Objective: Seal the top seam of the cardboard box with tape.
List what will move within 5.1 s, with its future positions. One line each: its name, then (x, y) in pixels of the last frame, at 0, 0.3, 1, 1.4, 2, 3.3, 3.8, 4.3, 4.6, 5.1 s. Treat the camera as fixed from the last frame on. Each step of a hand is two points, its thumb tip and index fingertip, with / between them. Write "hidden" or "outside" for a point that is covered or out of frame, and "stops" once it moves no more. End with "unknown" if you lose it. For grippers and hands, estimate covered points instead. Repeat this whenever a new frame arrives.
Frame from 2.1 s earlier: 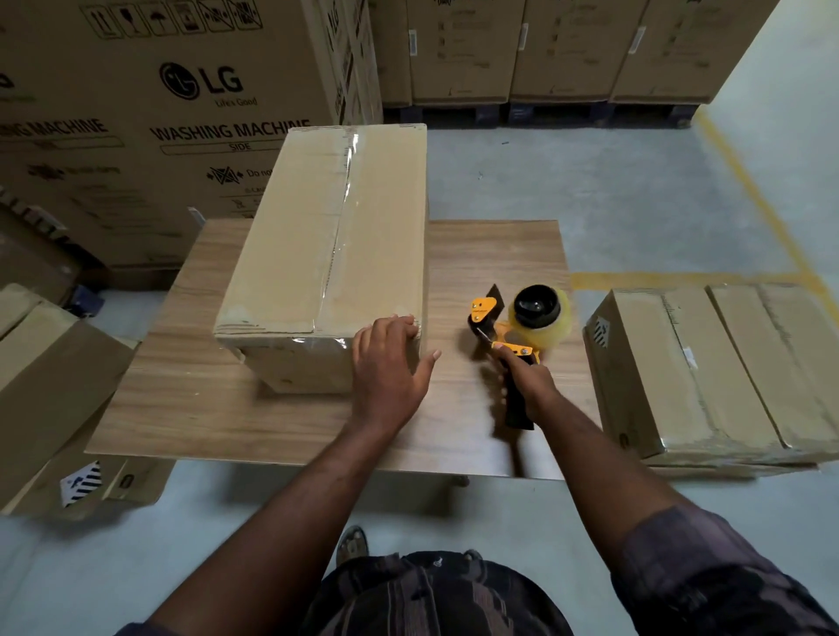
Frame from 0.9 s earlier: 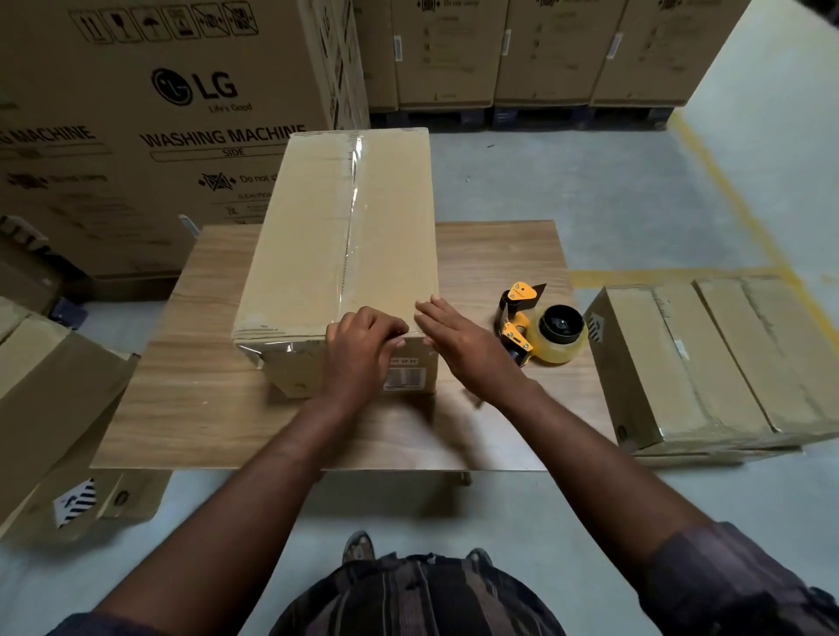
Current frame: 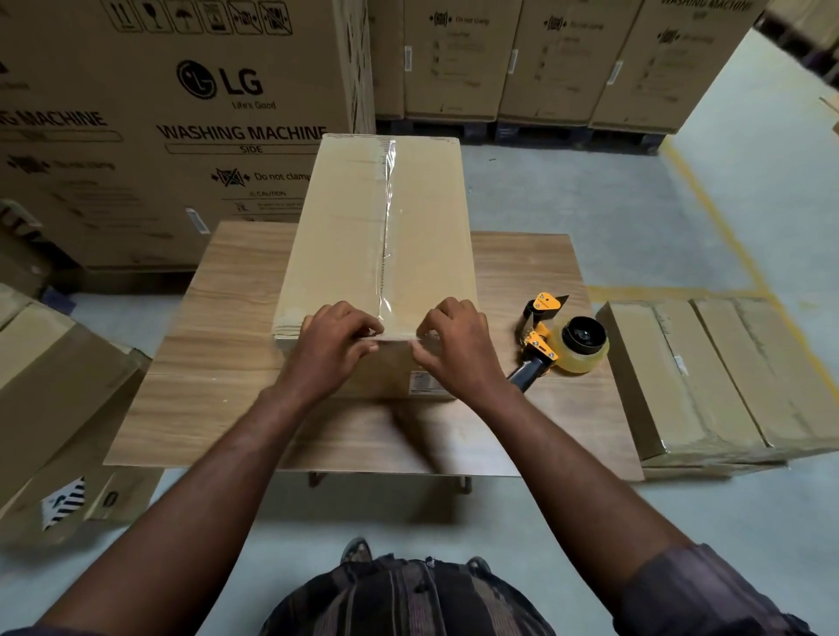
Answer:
taped cardboard box: (383, 247) (383, 247) (383, 247) (383, 247) (383, 247) (383, 247) (381, 250) (315, 273) (304, 279) (333, 287)
left hand: (372, 348)/(379, 328) (358, 341)/(357, 322) (292, 347)/(275, 309) (290, 365)/(260, 333) (309, 390)/(299, 349) (337, 366)/(355, 324) (316, 333)/(309, 296) (339, 404)/(322, 359) (298, 371)/(312, 351) (340, 360)/(345, 327)
right hand: (420, 347)/(425, 337) (381, 341)/(398, 330) (332, 347)/(335, 330) (255, 330)/(301, 328) (293, 352)/(304, 329) (334, 346)/(357, 309) (408, 334)/(461, 314) (417, 291)/(448, 270) (305, 389)/(348, 329) (457, 362)/(436, 308)

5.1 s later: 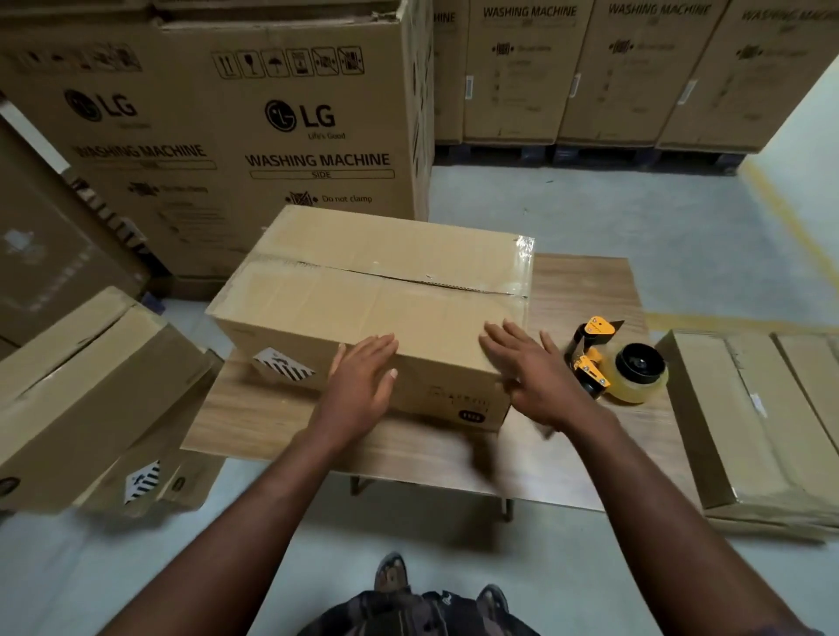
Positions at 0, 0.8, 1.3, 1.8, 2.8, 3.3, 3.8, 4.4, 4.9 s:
taped cardboard box: (387, 302) (399, 275) (411, 271) (401, 266) (433, 269) stops
orange and black tape dispenser: (608, 365) (608, 365) (608, 365) (608, 365) (608, 365) (608, 365) (608, 365) (601, 362) (623, 277)
left hand: (390, 369)/(395, 339) (295, 331)/(278, 294) (335, 363)/(321, 322) (416, 382)/(408, 344) (389, 368)/(390, 338) (386, 353)/(392, 336) (568, 407)/(581, 401) (578, 403)/(575, 402) (586, 312)/(601, 315)
right hand: (501, 380)/(483, 326) (435, 334)/(484, 302) (421, 282)/(462, 264) (417, 291)/(451, 264) (461, 363)/(449, 319) (532, 373)/(524, 355) (578, 407)/(581, 407) (580, 360)/(578, 378) (609, 290)/(597, 318)

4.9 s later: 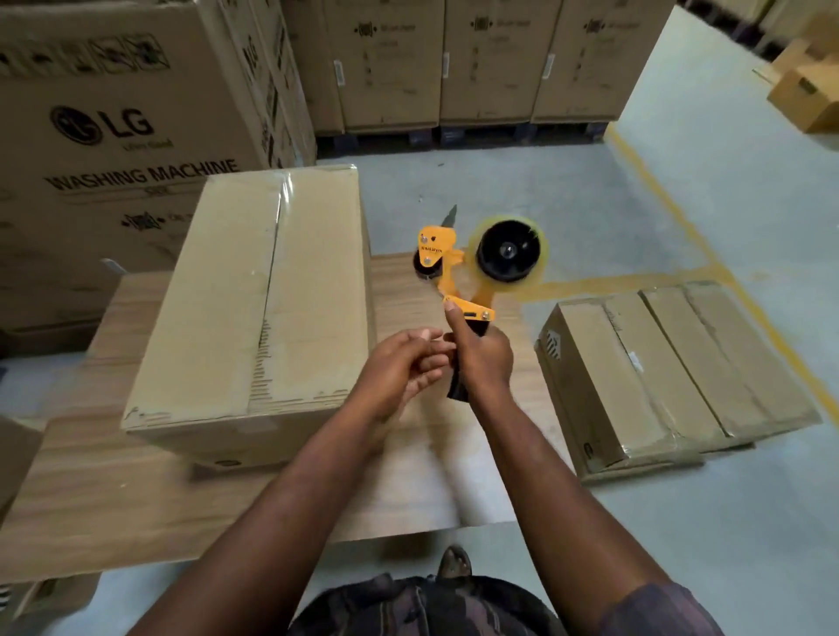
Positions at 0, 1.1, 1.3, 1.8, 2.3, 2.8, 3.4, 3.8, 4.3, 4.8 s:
orange and black tape dispenser: (471, 282) (131, 391) (135, 391) (195, 370) (194, 369) (192, 375) (285, 375) (273, 384) (370, 377) (388, 369)
left hand: (425, 335)/(441, 336) (88, 440)/(83, 445) (97, 435)/(89, 438) (112, 410)/(126, 420) (120, 420)/(134, 438) (132, 406)/(130, 402) (128, 408)/(126, 402) (205, 452)/(219, 404) (200, 458)/(219, 408) (274, 444)/(298, 392)
right hand: (450, 304)/(447, 333) (140, 448)/(149, 430) (135, 445)/(172, 410) (205, 419)/(241, 390) (202, 418)/(242, 387) (202, 428)/(237, 397) (302, 424)/(320, 402) (298, 429)/(328, 399) (386, 423)/(400, 399) (409, 421)/(416, 407)

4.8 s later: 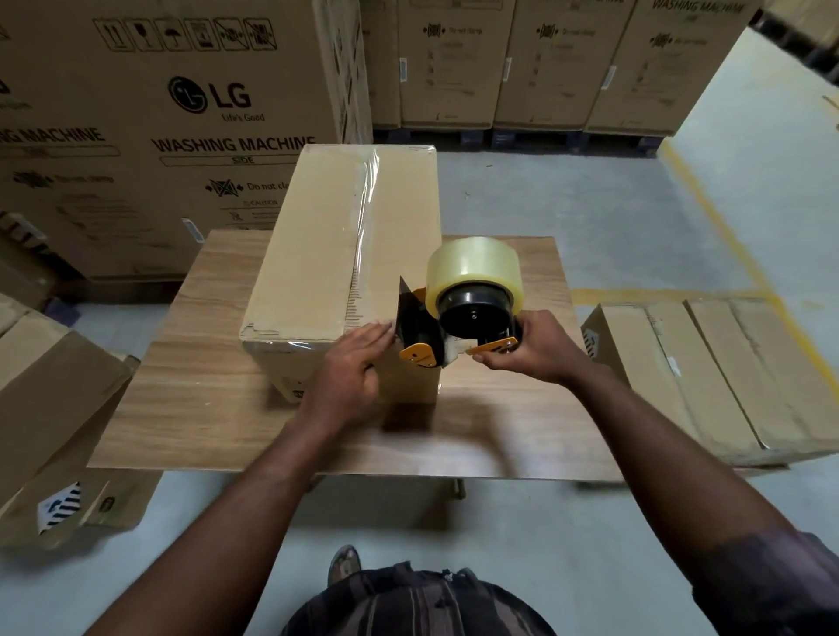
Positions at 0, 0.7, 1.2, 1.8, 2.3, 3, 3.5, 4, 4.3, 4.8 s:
orange and black tape dispenser: (465, 315) (501, 319) (496, 332) (489, 338) (483, 332) (525, 354) (522, 345) stops
left hand: (361, 367)/(384, 326) (403, 367)/(421, 318) (419, 369)/(424, 323) (427, 362)/(424, 328) (429, 361)/(423, 329) (451, 357)/(426, 335) (444, 349)/(424, 333) (431, 353)/(427, 330) (415, 339)/(417, 332) (409, 349)/(409, 333)
right hand: (480, 360)/(489, 347) (512, 368)/(520, 354) (514, 372)/(525, 360) (512, 378)/(520, 366) (508, 381)/(530, 379) (507, 362)/(506, 388) (513, 336)/(490, 363) (446, 312)/(445, 304) (429, 341)/(422, 315) (420, 345)/(417, 330)

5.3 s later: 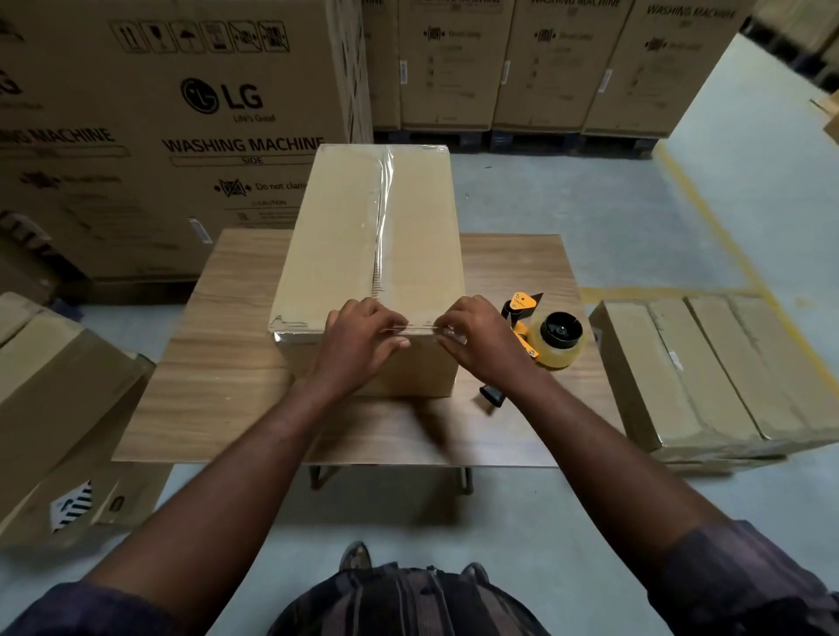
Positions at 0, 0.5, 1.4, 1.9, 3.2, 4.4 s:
left hand: (405, 342)/(403, 323) (366, 339)/(367, 321) (299, 339)/(300, 318) (276, 352)/(252, 322) (303, 364)/(304, 303) (307, 309)/(288, 274)
right hand: (441, 336)/(439, 330) (388, 335)/(395, 326) (320, 337)/(329, 324) (251, 328)/(291, 318) (339, 355)/(365, 311) (425, 301)/(467, 287)

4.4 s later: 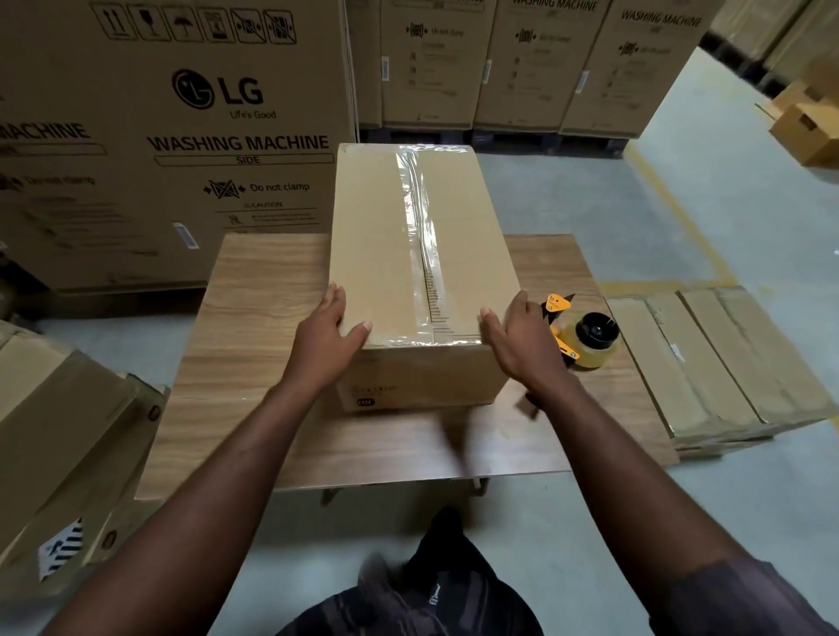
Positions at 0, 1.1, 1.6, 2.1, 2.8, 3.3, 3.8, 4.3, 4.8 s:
taped cardboard box: (419, 258) (415, 263) (417, 260) (436, 253) (494, 354) (610, 378) (814, 400) (829, 354) (766, 312)
left hand: (364, 323)/(336, 286) (367, 222)/(350, 209) (374, 213)/(361, 207) (393, 195)/(387, 189) (459, 317)/(439, 295) (614, 352)/(603, 329) outside outside/(815, 306) (770, 284)/(730, 270)
right hand: (486, 310)/(521, 294) (469, 209)/(485, 216) (472, 205)/(479, 212) (504, 194)/(503, 204) (600, 292)/(586, 290) (754, 322)/(713, 311) outside outside outside/(817, 277)

